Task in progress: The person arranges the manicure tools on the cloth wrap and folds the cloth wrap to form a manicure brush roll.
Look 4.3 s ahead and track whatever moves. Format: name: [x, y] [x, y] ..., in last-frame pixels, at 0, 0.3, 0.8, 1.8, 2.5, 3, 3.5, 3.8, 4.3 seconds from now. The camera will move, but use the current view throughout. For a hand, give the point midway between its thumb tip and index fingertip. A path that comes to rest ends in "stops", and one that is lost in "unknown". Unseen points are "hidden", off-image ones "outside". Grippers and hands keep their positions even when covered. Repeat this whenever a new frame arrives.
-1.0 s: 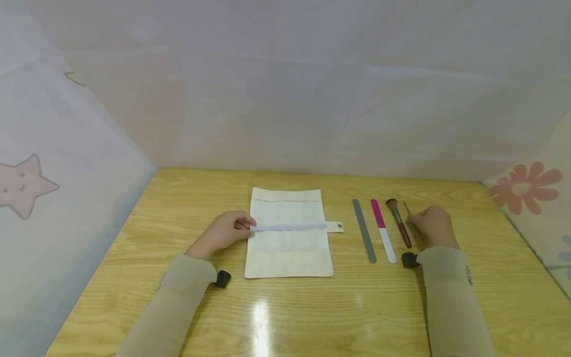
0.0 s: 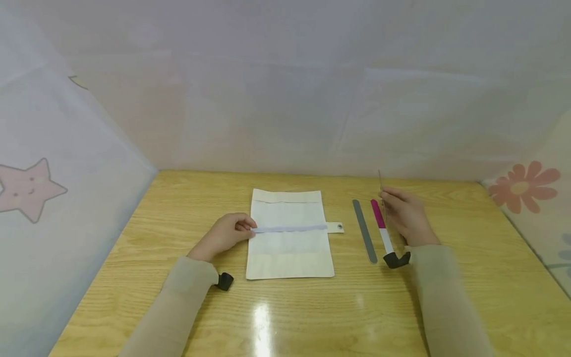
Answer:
thin metal cuticle pusher: [383, 194] [371, 193] [341, 203] [289, 209] [273, 201] [264, 208] [263, 213] [265, 216] [259, 234]
right hand: [374, 191] [364, 189] [333, 198] [282, 196] [266, 195] [258, 202] [257, 197] [259, 198] [252, 211]

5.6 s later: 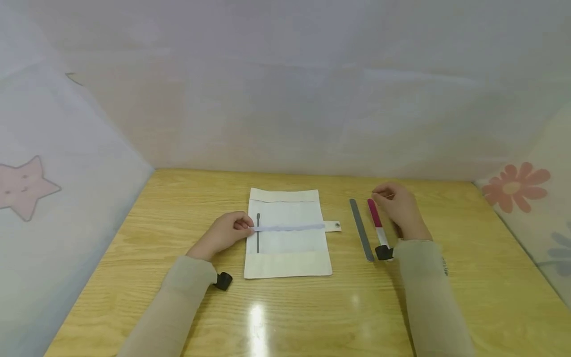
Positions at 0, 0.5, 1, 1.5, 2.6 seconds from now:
brush with dark red handle: hidden [396, 222] [394, 222] [392, 222] [333, 191]
left hand: [246, 230] [246, 230] [245, 230] [246, 228] [264, 230]
right hand: [367, 195] [392, 206] [388, 214] [382, 216] [329, 184]

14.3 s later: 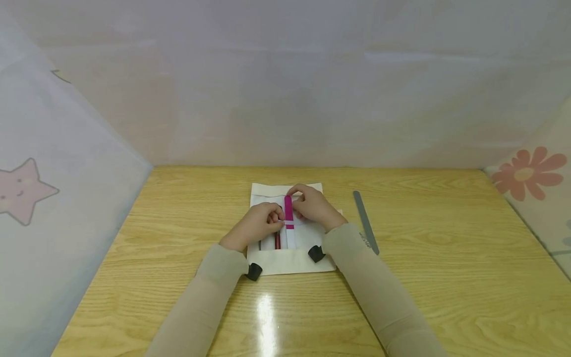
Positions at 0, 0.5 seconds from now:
right hand: [283, 200] [306, 185]

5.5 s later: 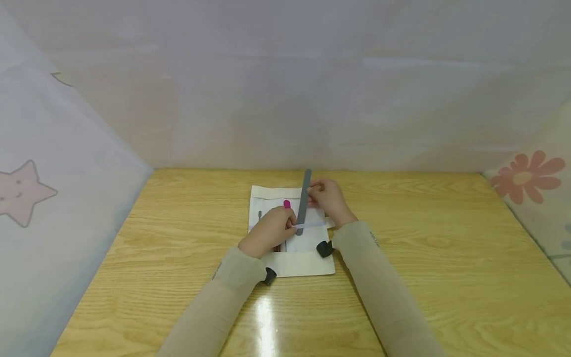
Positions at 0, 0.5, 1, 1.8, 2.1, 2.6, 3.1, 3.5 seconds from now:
gray nail file: [303, 202] [300, 213] [300, 213] [300, 220] [301, 221] [302, 227] [300, 231] [301, 232]
left hand: [288, 228] [288, 227] [288, 227] [288, 228] [289, 229] [288, 229] [288, 230] [272, 205]
right hand: [301, 188] [294, 198] [295, 187] [293, 198] [295, 200] [297, 212] [298, 217] [310, 204]

